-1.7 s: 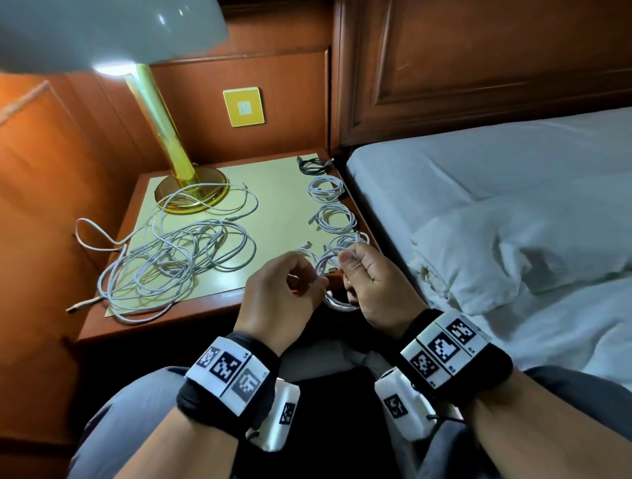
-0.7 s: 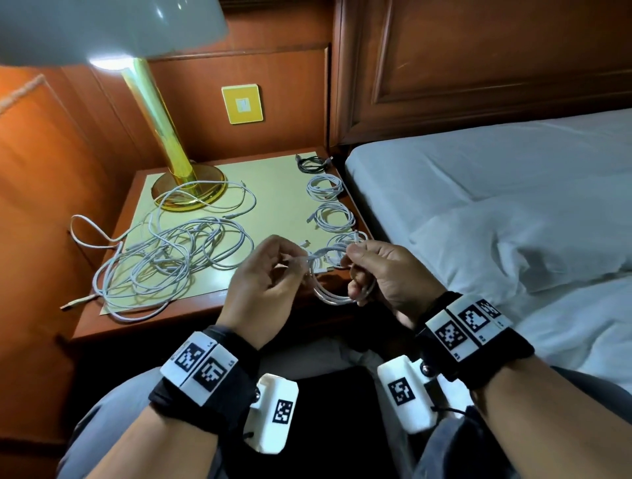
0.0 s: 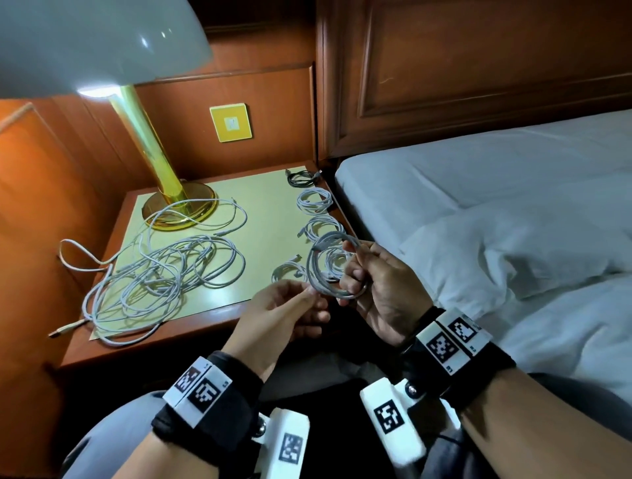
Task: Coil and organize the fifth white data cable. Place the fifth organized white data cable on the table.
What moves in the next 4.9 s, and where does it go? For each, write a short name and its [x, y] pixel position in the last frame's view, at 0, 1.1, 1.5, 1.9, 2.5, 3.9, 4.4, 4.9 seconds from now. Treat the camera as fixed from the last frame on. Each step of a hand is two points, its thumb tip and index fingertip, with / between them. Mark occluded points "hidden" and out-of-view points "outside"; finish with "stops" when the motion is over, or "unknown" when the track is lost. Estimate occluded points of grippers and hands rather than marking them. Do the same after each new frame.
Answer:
white data cable: [334, 265] [327, 291] [322, 288] [333, 289] [313, 292] [269, 241] [280, 237] [278, 236]
left hand: [313, 288]/[316, 290] [309, 286]/[315, 267] [288, 270]/[294, 262] [318, 293]/[325, 290] [302, 283]/[299, 266] [254, 236]/[246, 235] [269, 232]/[259, 235] [197, 279]/[186, 283]
right hand: [358, 243]/[344, 246] [325, 266]/[325, 267] [329, 262]/[331, 266] [335, 258]/[338, 265] [321, 268]/[327, 274] [332, 241]/[339, 229] [333, 253]/[335, 239] [313, 299]/[307, 289]

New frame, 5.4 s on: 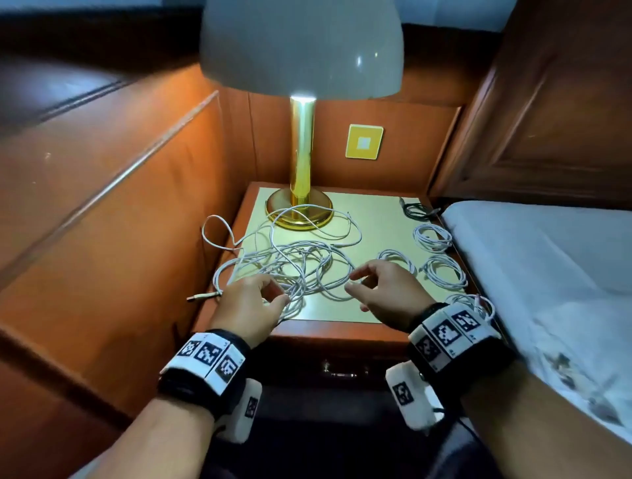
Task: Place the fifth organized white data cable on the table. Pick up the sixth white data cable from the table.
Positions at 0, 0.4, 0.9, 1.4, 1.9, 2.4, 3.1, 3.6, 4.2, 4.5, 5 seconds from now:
white data cable: [265, 257] [265, 257] [265, 257] [254, 254] [251, 257] [235, 243] [257, 251] [267, 234] [275, 229] [275, 221] [265, 197]
left hand: [287, 292]/[282, 298] [272, 254]/[271, 257] [264, 252]/[264, 255] [233, 258]/[228, 259] [234, 258]/[230, 267] [198, 204]/[204, 194] [212, 230]/[219, 223] [226, 229]/[225, 222] [247, 233]/[247, 207] [254, 229]/[245, 195] [228, 197]/[235, 194]
right hand: [343, 278]/[348, 275] [339, 227]/[340, 221] [326, 189]/[326, 197] [323, 236]/[323, 229] [273, 272]/[279, 262] [249, 284]/[253, 278] [290, 257]/[296, 259] [297, 201]/[298, 209] [287, 179]/[281, 182] [285, 163]/[280, 170] [309, 151]/[307, 161]

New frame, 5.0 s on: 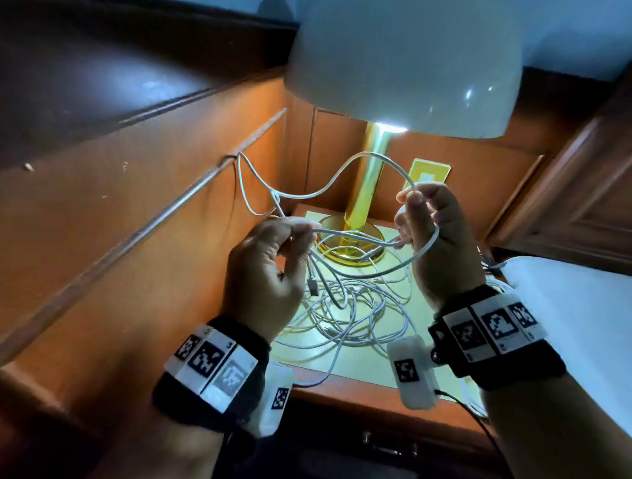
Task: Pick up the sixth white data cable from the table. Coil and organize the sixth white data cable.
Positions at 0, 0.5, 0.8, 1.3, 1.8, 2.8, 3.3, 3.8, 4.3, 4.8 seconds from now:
white data cable: [341, 235] [475, 434] outside outside [571, 393] outside [581, 446] [598, 455] [600, 457] [597, 446]
left hand: [306, 233]/[313, 229] [471, 357]/[504, 368] outside [616, 449]/outside [506, 384]/[510, 396] outside [542, 391]/[560, 424] [559, 386]/[561, 429] [575, 393]/[565, 431] [591, 408]/[576, 430]
right hand: [413, 192]/[405, 203] [516, 385]/[490, 391] outside outside outside outside [605, 425]/[593, 436] [626, 449]/[611, 439] [631, 439]/[620, 439] [628, 421]/[589, 399]

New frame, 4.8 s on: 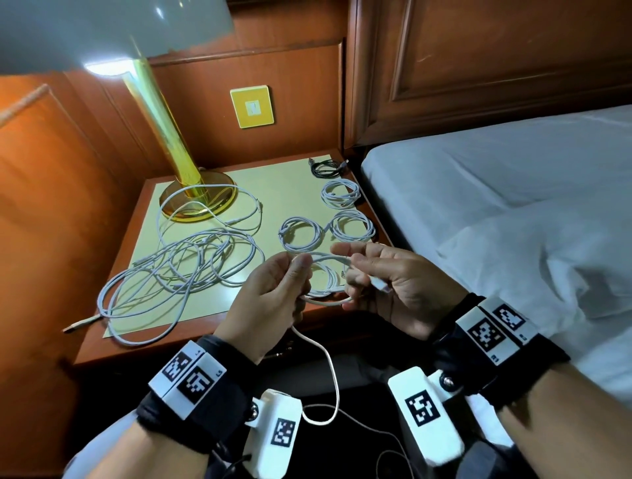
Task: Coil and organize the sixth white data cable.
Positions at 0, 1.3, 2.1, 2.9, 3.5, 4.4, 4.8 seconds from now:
white data cable: [328, 283] [362, 265] [337, 308] [342, 311] [383, 256] [342, 315] [345, 306]
left hand: [308, 258]/[307, 279] [326, 328]/[337, 334] [312, 276]/[321, 271] [321, 285]/[318, 289] [314, 314]/[335, 321] [322, 286]/[316, 284] [320, 279]/[309, 287]
right hand: [348, 255]/[331, 251] [380, 240]/[370, 255] [336, 264]/[352, 290] [347, 275]/[343, 289] [414, 217]/[416, 241] [331, 276]/[333, 292] [341, 274]/[340, 282]

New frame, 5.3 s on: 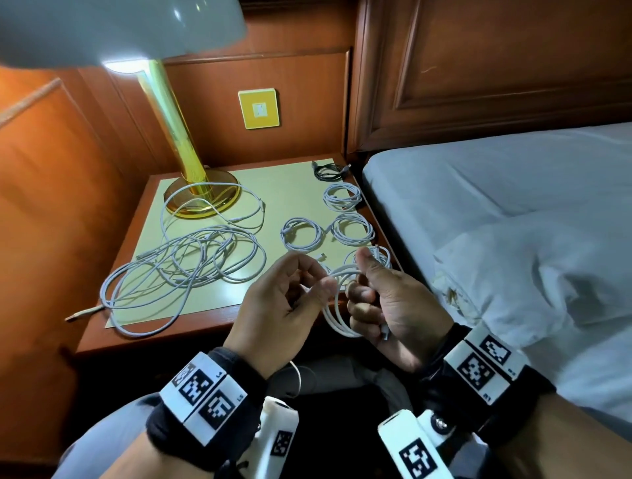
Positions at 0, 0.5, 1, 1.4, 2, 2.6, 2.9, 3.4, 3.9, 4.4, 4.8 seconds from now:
white data cable: [346, 301] [341, 303] [357, 285] [334, 301] [332, 297] [335, 282] [344, 280] [334, 285] [381, 268] [371, 328] [409, 368]
left hand: [338, 284]/[324, 283] [330, 295]/[318, 296] [293, 271]/[294, 266] [310, 281]/[311, 281] [339, 316]/[316, 284] [328, 290]/[316, 285] [334, 300]/[325, 274] [318, 271]/[300, 264] [292, 311]/[296, 305] [305, 347]/[306, 386] [133, 402]/[117, 463]
right hand: [361, 246]/[375, 280] [348, 253]/[361, 281] [376, 231]/[400, 268] [353, 246]/[363, 289] [350, 245]/[349, 285] [350, 239]/[346, 278] [358, 231]/[356, 273] [353, 239]/[350, 276] [421, 219]/[411, 253] [392, 258]/[378, 286] [427, 281]/[417, 317]

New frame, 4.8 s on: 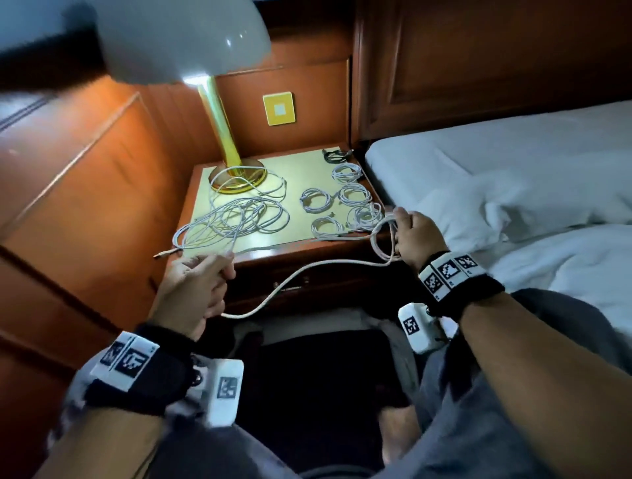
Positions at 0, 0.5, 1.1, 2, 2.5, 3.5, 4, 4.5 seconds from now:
white data cable: [380, 244] [380, 244] [364, 244] [340, 252] [345, 237] [365, 210] stops
left hand: [228, 254]/[226, 275] [235, 250]/[215, 262] [321, 288]/[319, 290] [293, 213]/[291, 222] [337, 228]/[330, 235] [312, 212]/[318, 207] [336, 247]/[345, 245] [322, 243]/[328, 243]
right hand: [395, 202]/[392, 230] [394, 211]/[396, 236] [360, 212]/[370, 232] [347, 210]/[350, 236] [354, 197]/[361, 222] [380, 181]/[380, 196] [382, 181]/[371, 194] [382, 185]/[374, 201]

